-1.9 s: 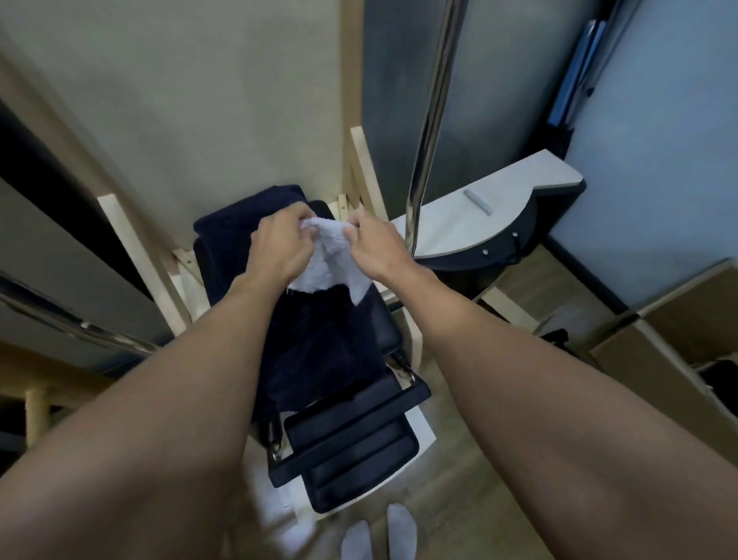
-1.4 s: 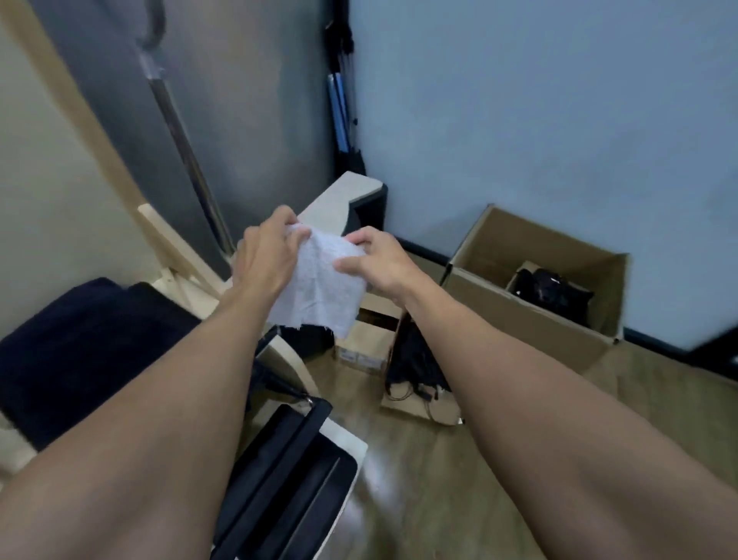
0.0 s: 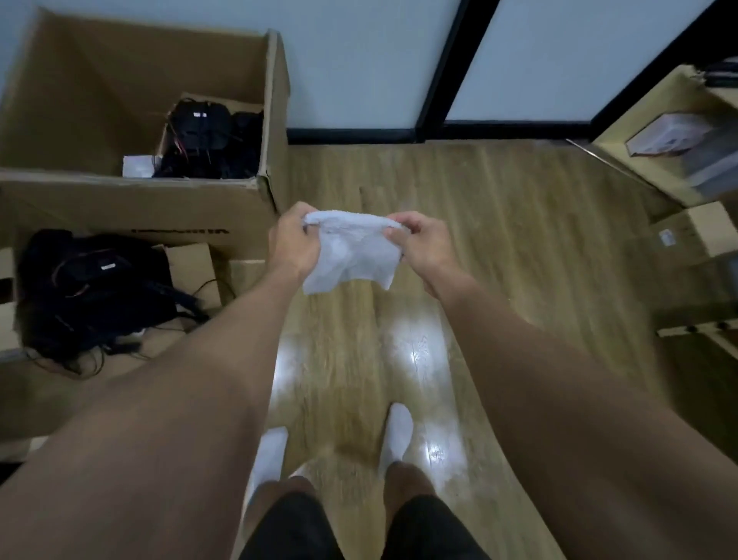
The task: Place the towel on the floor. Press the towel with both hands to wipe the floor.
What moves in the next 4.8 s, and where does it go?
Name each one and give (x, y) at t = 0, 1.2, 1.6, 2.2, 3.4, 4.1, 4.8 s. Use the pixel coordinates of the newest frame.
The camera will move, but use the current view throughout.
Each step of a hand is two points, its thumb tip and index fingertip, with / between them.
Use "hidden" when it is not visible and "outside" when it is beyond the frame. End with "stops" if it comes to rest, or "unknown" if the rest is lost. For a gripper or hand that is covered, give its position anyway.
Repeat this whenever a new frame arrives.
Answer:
small white towel: (352, 248) (351, 314) (319, 287) (277, 289) (261, 324) (258, 352) (289, 339)
left hand: (309, 224)/(321, 223) (347, 317)/(346, 303) (317, 295)/(308, 280) (277, 299)/(262, 289) (263, 333)/(244, 329) (262, 363)/(243, 364) (290, 346)/(271, 345)
right hand: (391, 236)/(385, 229) (354, 322)/(350, 308) (323, 297)/(319, 282) (283, 299)/(274, 287) (264, 326)/(250, 322) (260, 354)/(245, 353) (290, 339)/(276, 336)

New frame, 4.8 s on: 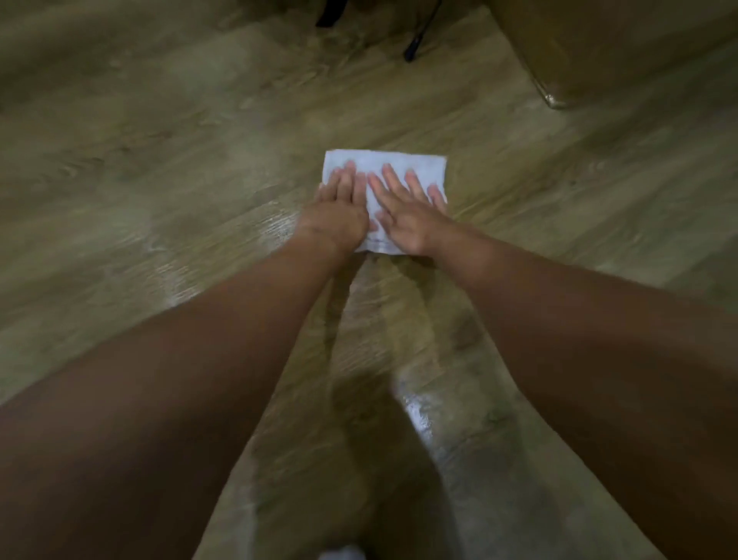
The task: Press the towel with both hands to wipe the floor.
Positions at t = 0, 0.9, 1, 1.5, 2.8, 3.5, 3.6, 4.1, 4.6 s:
small white towel: (382, 199) (453, 159) (484, 234) (493, 147) (518, 216) (562, 277) (569, 247) (611, 334) (609, 348)
left hand: (368, 208)/(352, 163) (442, 178)/(426, 137) (470, 250)/(459, 208) (481, 168)/(469, 128) (508, 233)/(497, 187) (559, 296)/(557, 242) (571, 269)/(563, 216) (608, 348)/(598, 303) (596, 383)/(587, 329)
right hand: (382, 201)/(374, 168) (456, 170)/(448, 142) (482, 248)/(475, 217) (493, 156)/(489, 128) (516, 227)/(512, 191) (566, 291)/(560, 255) (574, 257)/(567, 220) (620, 352)/(609, 318) (601, 370)/(597, 336)

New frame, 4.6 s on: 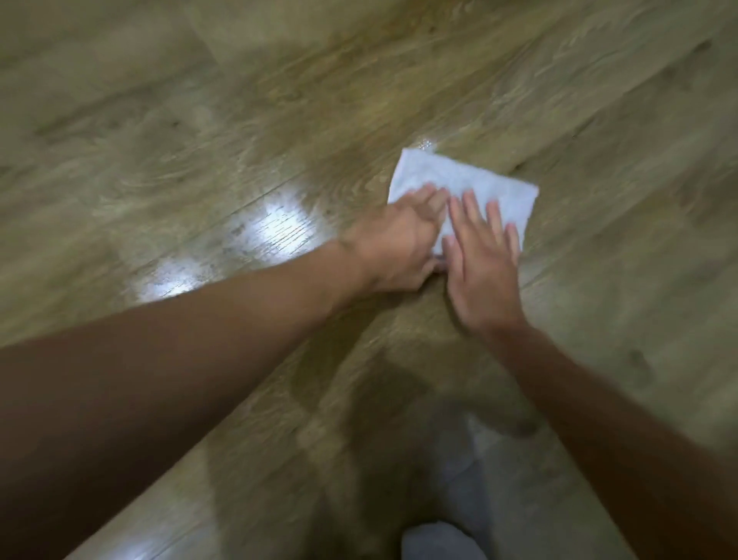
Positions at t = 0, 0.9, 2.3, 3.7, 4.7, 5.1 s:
small white towel: (458, 212) (248, 227) (234, 210) (411, 244) (555, 241) (588, 363)
left hand: (439, 251)/(436, 193) (223, 263)/(202, 201) (237, 248)/(198, 194) (400, 271)/(382, 215) (552, 269)/(548, 217) (570, 399)/(575, 348)
right hand: (449, 239)/(452, 204) (238, 253)/(230, 211) (224, 224)/(201, 187) (424, 281)/(421, 233) (568, 252)/(565, 214) (593, 394)/(587, 353)

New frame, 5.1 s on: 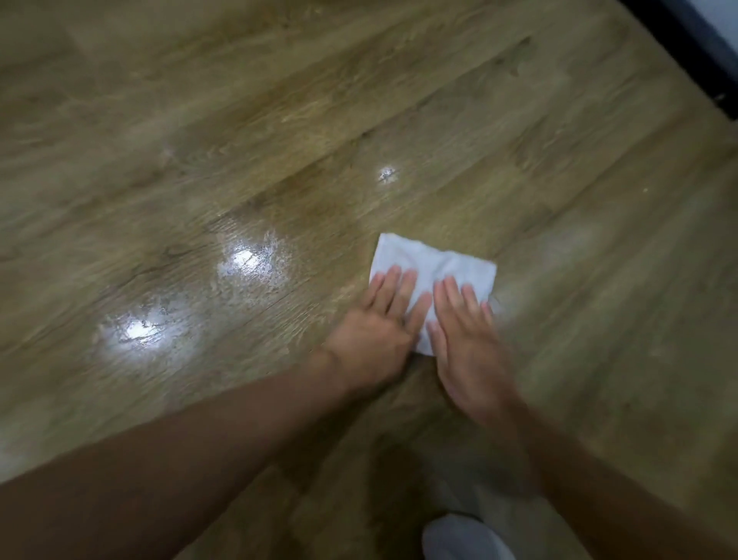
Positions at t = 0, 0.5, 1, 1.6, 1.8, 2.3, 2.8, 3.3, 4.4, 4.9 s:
small white towel: (430, 296) (433, 269) (380, 243) (217, 279) (202, 406) (126, 402) (113, 451) (90, 447) (282, 425) (310, 312)
left hand: (409, 326)/(419, 284) (411, 298)/(419, 256) (356, 270)/(360, 227) (190, 318)/(172, 276) (197, 471)/(172, 419) (155, 472)/(117, 417) (124, 501)/(87, 458) (124, 482)/(61, 446) (284, 452)/(249, 391) (327, 343)/(294, 293)
right hand: (435, 323)/(438, 292) (432, 311)/(443, 270) (385, 270)/(388, 231) (232, 306)/(220, 265) (235, 444)/(209, 394) (179, 442)/(148, 403) (152, 478)/(112, 436) (108, 470)/(79, 428) (322, 459)/(289, 419) (359, 343)/(328, 306)

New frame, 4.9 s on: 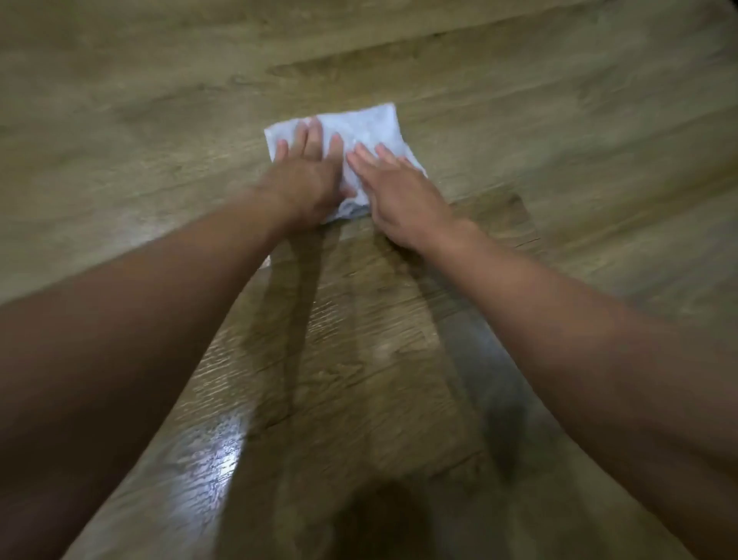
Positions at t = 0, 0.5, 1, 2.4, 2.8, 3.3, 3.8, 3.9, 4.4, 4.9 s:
small white towel: (344, 162) (416, 167) (484, 249) (607, 321) (605, 434) (605, 370) (551, 442) (546, 477) (528, 404) (456, 409)
left hand: (351, 196)/(334, 144) (415, 186)/(404, 140) (487, 259)/(482, 209) (615, 339)/(619, 291) (597, 455)/(612, 403) (590, 398)/(611, 349) (528, 472)/(555, 413) (518, 506)/(548, 451) (502, 422)/(529, 373) (428, 428)/(442, 367)
right hand: (380, 207)/(361, 164) (435, 194)/(428, 148) (506, 271)/(498, 226) (608, 366)/(627, 316) (594, 491)/(620, 437) (600, 425)/(618, 373) (551, 451)/(562, 405) (541, 496)/(556, 445) (523, 414)/(543, 368) (445, 408)/(451, 356)

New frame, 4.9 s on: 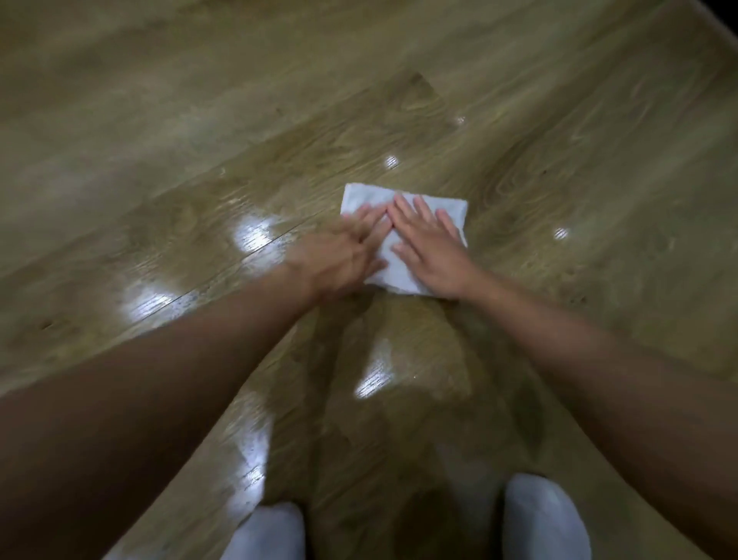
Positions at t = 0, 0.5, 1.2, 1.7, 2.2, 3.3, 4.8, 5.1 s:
small white towel: (402, 239) (407, 296) (305, 282) (275, 331) (280, 364) (319, 322) (544, 252) (535, 205)
left hand: (381, 253)/(383, 207) (379, 327)/(371, 288) (289, 333)/(268, 304) (254, 380)/(230, 333) (280, 436)/(253, 397) (325, 361)/(303, 316) (515, 240)/(519, 205) (504, 205)/(527, 159)
right hand: (394, 241)/(390, 202) (397, 306)/(388, 267) (309, 299)/(275, 274) (285, 354)/(244, 335) (297, 386)/(246, 371) (337, 339)/(302, 307) (537, 279)/(533, 242) (528, 217)/(530, 189)

